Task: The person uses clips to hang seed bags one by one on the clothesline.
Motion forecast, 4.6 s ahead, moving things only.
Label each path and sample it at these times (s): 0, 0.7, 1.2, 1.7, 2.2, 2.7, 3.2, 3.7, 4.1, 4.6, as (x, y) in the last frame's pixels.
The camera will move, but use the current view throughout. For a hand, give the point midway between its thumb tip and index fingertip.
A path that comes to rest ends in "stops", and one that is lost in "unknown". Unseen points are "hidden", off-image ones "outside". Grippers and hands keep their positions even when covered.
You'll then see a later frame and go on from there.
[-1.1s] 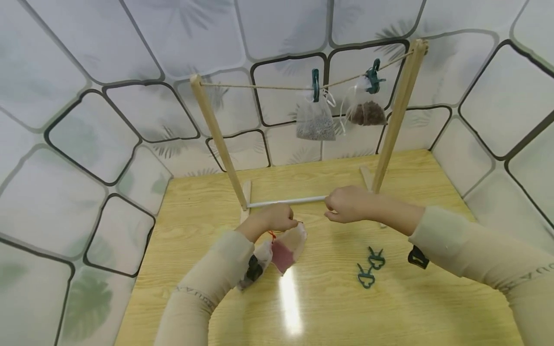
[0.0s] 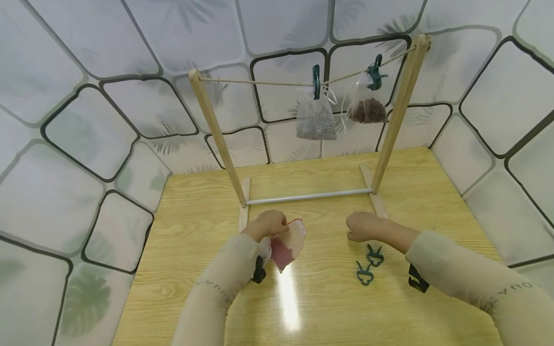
mesh bag of pink seeds: (287, 245) (289, 245) (289, 244) (290, 238) (289, 231) (290, 230) (289, 222) (277, 205) (275, 209) (267, 213)
green plastic clip: (375, 256) (375, 256) (375, 257) (376, 252) (370, 246) (370, 233) (358, 222) (350, 209) (345, 198) (333, 185)
left hand: (286, 229) (295, 229) (296, 225) (295, 219) (291, 213) (289, 213) (287, 208) (279, 199) (275, 199) (267, 199)
right hand: (354, 232) (365, 243) (369, 246) (368, 243) (364, 237) (360, 223) (351, 211) (344, 200) (340, 189) (328, 177)

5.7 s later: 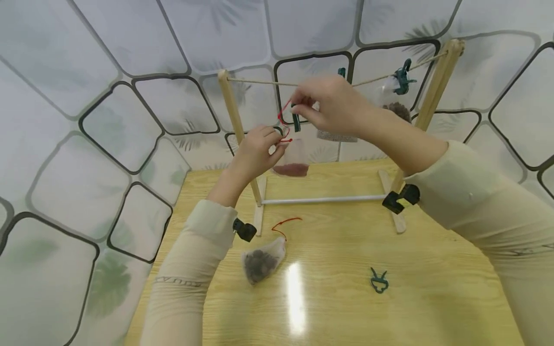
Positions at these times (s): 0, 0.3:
mesh bag of pink seeds: (292, 158) (293, 140)
green plastic clip: (296, 119) (291, 88)
left hand: (283, 144) (282, 126)
right hand: (295, 108) (292, 77)

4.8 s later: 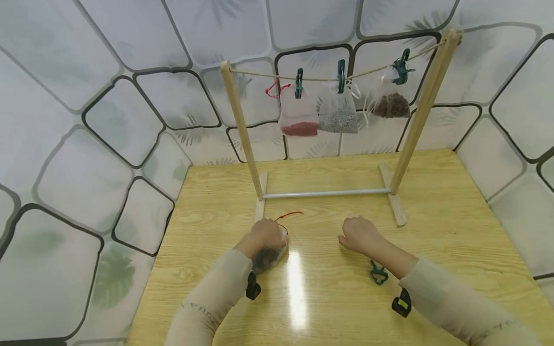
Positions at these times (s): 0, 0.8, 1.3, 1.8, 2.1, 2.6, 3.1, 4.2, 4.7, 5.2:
mesh bag of dark seeds with red string: (270, 254) (270, 258) (269, 259) (270, 258) (270, 257) (270, 255) (271, 252) (279, 221) (271, 199) (265, 175)
green plastic clip: (378, 274) (378, 274) (378, 274) (377, 272) (378, 272) (381, 266) (376, 260) (343, 196) (327, 173) (307, 156)
left hand: (280, 240) (280, 246) (280, 246) (282, 246) (282, 245) (282, 241) (282, 237) (283, 208) (277, 185) (265, 159)
right hand: (346, 238) (371, 258) (374, 263) (370, 261) (374, 260) (371, 255) (369, 248) (340, 189) (323, 167) (303, 150)

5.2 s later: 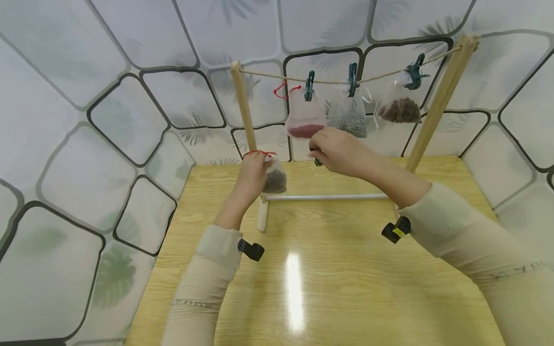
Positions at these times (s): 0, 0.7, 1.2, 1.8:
mesh bag of dark seeds with red string: (274, 178) (270, 162) (269, 157) (268, 128)
green plastic clip: (318, 160) (295, 127) (286, 107) (271, 64)
left hand: (272, 161) (269, 139) (268, 129) (263, 100)
right hand: (311, 153) (292, 119) (283, 97) (271, 52)

